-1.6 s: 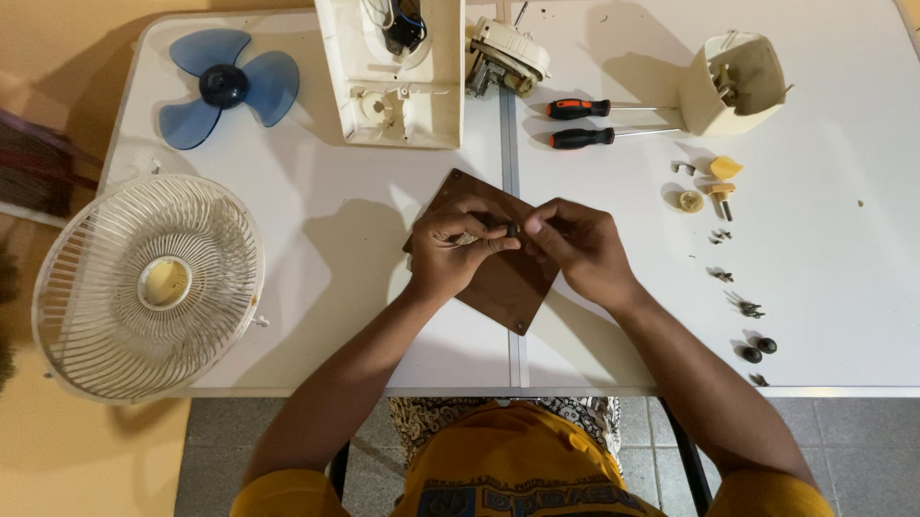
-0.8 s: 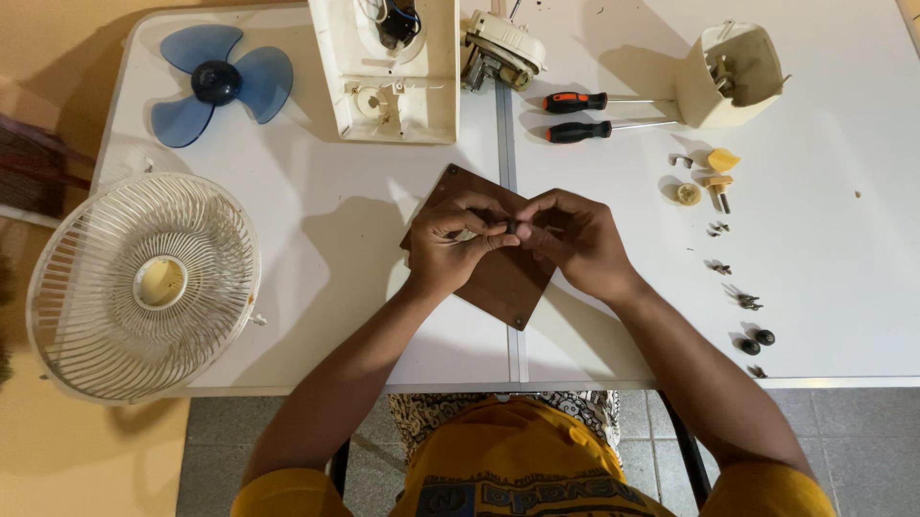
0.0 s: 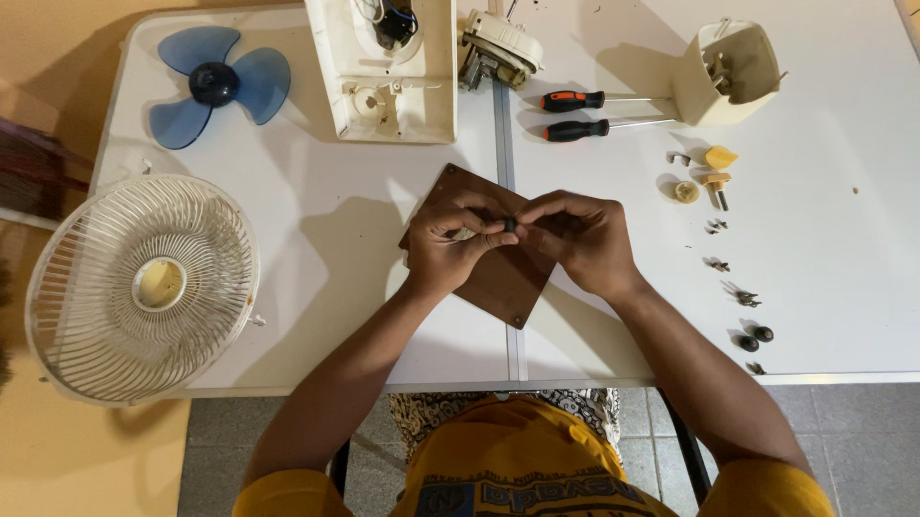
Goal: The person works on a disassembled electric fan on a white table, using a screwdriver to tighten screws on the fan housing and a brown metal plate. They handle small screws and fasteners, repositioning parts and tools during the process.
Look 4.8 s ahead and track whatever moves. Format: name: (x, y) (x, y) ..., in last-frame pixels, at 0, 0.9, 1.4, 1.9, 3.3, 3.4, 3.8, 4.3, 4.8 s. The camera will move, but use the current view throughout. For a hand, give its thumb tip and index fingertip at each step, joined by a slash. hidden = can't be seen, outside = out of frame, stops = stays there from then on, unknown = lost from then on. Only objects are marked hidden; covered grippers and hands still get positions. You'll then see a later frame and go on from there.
brown base plate: (484, 248) (484, 248) (484, 248) (484, 248) (486, 215) (488, 213) (487, 196) stops
black rubber foot: (510, 224) (506, 221) (503, 217) (511, 225) hidden hidden (538, 199) (534, 231) (537, 243)
small metal nut: hidden (514, 221) (594, 220) hidden hidden hidden hidden hidden hidden
left hand: (509, 236)/(497, 233) (505, 231)/(486, 236) (501, 230)/(491, 226) (509, 239)/(501, 228) (490, 299)/(505, 249) (491, 295)/(505, 246) (506, 249)/(505, 232) stops
right hand: (525, 233)/(522, 221) (521, 231)/(521, 217) (596, 217)/(595, 224) (561, 233)/(538, 200) (532, 230)/(533, 214) (541, 217)/(536, 189) (546, 202)/(548, 188) (534, 236)/(541, 219) (537, 244)/(541, 231)

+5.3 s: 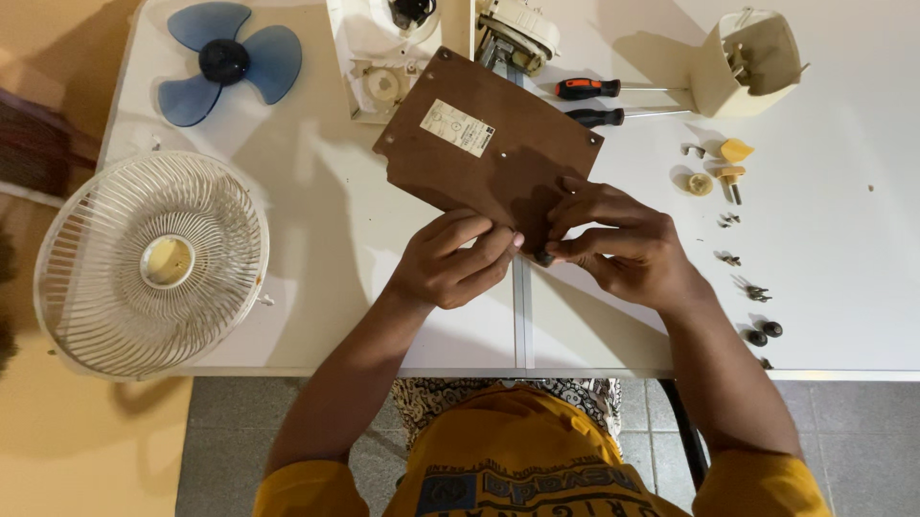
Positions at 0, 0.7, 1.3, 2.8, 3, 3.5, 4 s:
brown base plate: (489, 151) (491, 144) (514, 200) (525, 213) (529, 211) (548, 221) (549, 222)
black rubber foot: (543, 256) (542, 255) (548, 249) hidden hidden (494, 185) (491, 187)
small metal nut: hidden hidden hidden (611, 209) (629, 189) (504, 186) (498, 190)
left hand: (514, 241)/(507, 244) (515, 239)/(501, 244) (514, 243)/(524, 241) (463, 206)/(456, 174) (466, 206)/(459, 171) (505, 220)/(491, 184) (504, 222)/(491, 182)
right hand: (552, 254)/(555, 253) (556, 259)/(546, 256) (548, 243)/(556, 233) (614, 211)/(608, 216) (622, 187)/(620, 186) (515, 192)/(519, 173) (516, 199)/(511, 183)

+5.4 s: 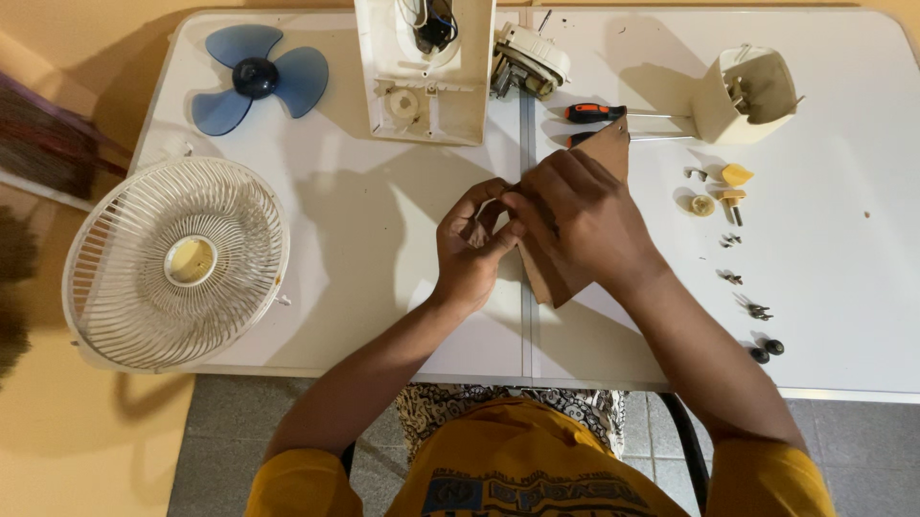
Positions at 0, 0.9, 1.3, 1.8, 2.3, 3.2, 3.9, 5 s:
brown base plate: (568, 223) (568, 218) (569, 212) (543, 174) (502, 219) (501, 224) stops
black rubber foot: hidden hidden hidden (532, 233) (571, 267) (567, 272) stops
black and orange screwdriver: (592, 138) (592, 138) (592, 138) (592, 138) (592, 138) (606, 131) (653, 199) (646, 196)
left hand: (523, 227)/(509, 189) (522, 228)/(508, 188) (521, 225)/(507, 187) (525, 240)/(518, 222) (560, 277)/(572, 268) (559, 285)/(563, 261) stops
right hand: (511, 201)/(528, 190) (516, 209)/(524, 191) (520, 205)/(528, 188) (560, 199)/(558, 175) (601, 245)/(564, 214) (596, 141)/(601, 120) (615, 222)/(628, 191) (616, 217)/(622, 182)

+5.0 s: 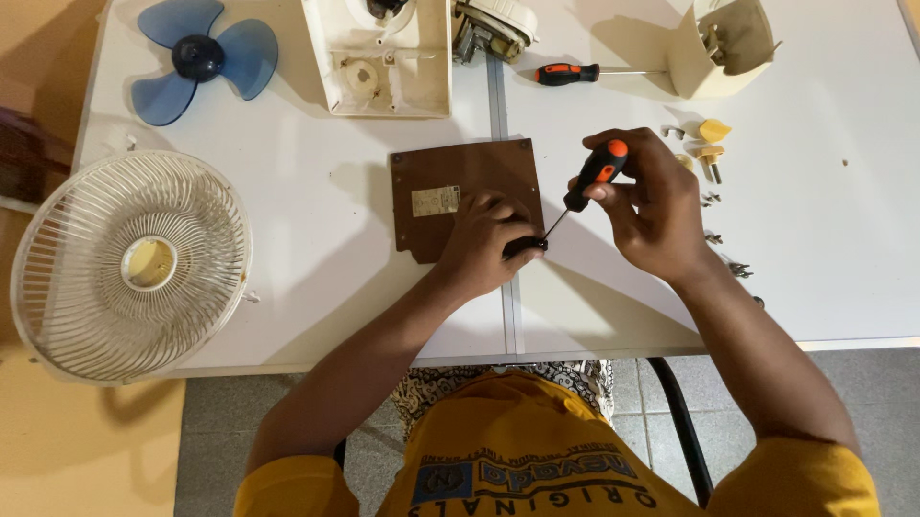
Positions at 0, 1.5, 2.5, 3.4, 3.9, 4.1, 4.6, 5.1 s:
black and orange screwdriver: (589, 182) (580, 196) (562, 199) (568, 190) (552, 200) (541, 205) (544, 197) (536, 176)
right hand: (587, 182)/(592, 143) (540, 213)/(585, 168) (561, 211)/(552, 157) (565, 192)/(568, 160) (555, 206)/(555, 181) (535, 218)/(546, 193) (529, 209)/(560, 182) (525, 194)/(537, 141)

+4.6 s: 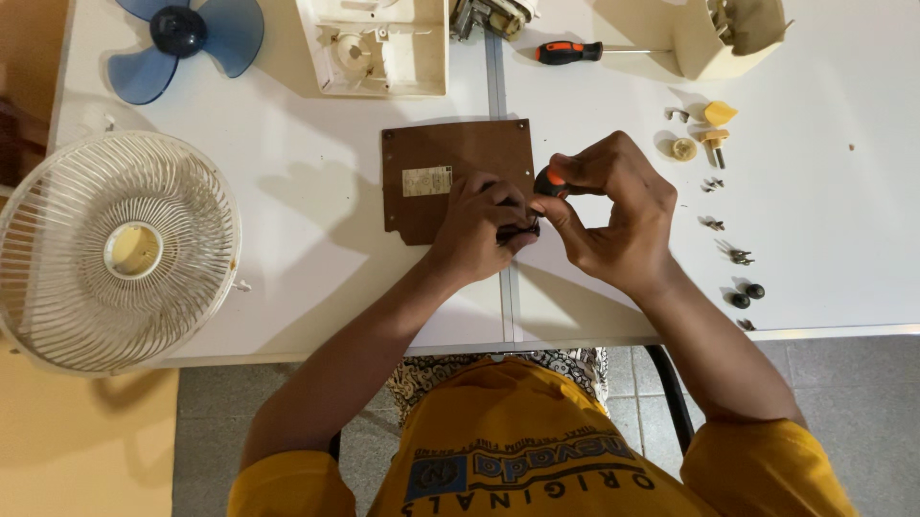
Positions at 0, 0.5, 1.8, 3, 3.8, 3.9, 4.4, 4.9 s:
brown base plate: (459, 182) (458, 182) (459, 178) (534, 170) (524, 186) (528, 183) (531, 180) (524, 181)
black rubber foot: (530, 228) (530, 231) (529, 226) hidden hidden hidden hidden (460, 186)
black and orange screwdriver: (548, 184) (537, 163) (593, 79) stops
left hand: (532, 244)/(525, 228) (530, 244)/(520, 231) (533, 246)/(529, 215) (452, 185)/(458, 128) (478, 189)/(458, 142) (486, 190)/(462, 146) (502, 188)/(485, 144) (706, 277)/(711, 256)
right hand: (530, 196)/(564, 168) (527, 181)/(540, 125) (499, 135)/(485, 110) (557, 237)/(564, 249) (551, 242)/(567, 232) (558, 236)/(570, 219) (570, 232)/(582, 216) (810, 270)/(804, 261)

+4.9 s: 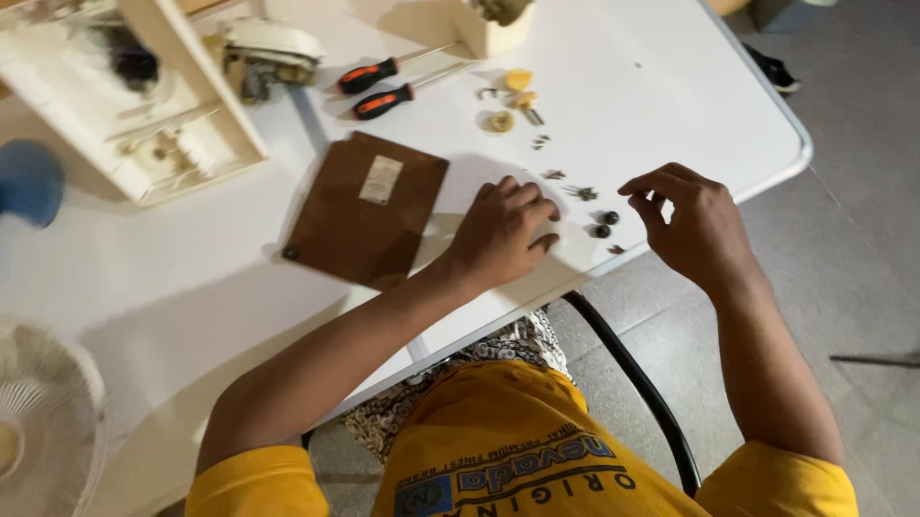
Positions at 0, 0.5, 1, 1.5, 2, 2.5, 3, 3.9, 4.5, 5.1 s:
black rubber foot: (601, 230) (600, 228) (486, 221) (335, 212) (334, 226) (342, 234) stops
left hand: (554, 240)/(549, 219) (612, 233)/(598, 217) (491, 208)/(491, 184) (332, 226)/(309, 216) (325, 234)/(312, 240) (336, 245)/(314, 262) stops
right hand: (628, 200)/(623, 194) (657, 219)/(653, 214) (514, 204)/(512, 192) (342, 212)/(342, 204) (340, 227)/(334, 217) (346, 229)/(346, 229) (343, 234)/(337, 223) (341, 233)/(338, 230) (345, 234)/(340, 225) (344, 233)/(340, 223)

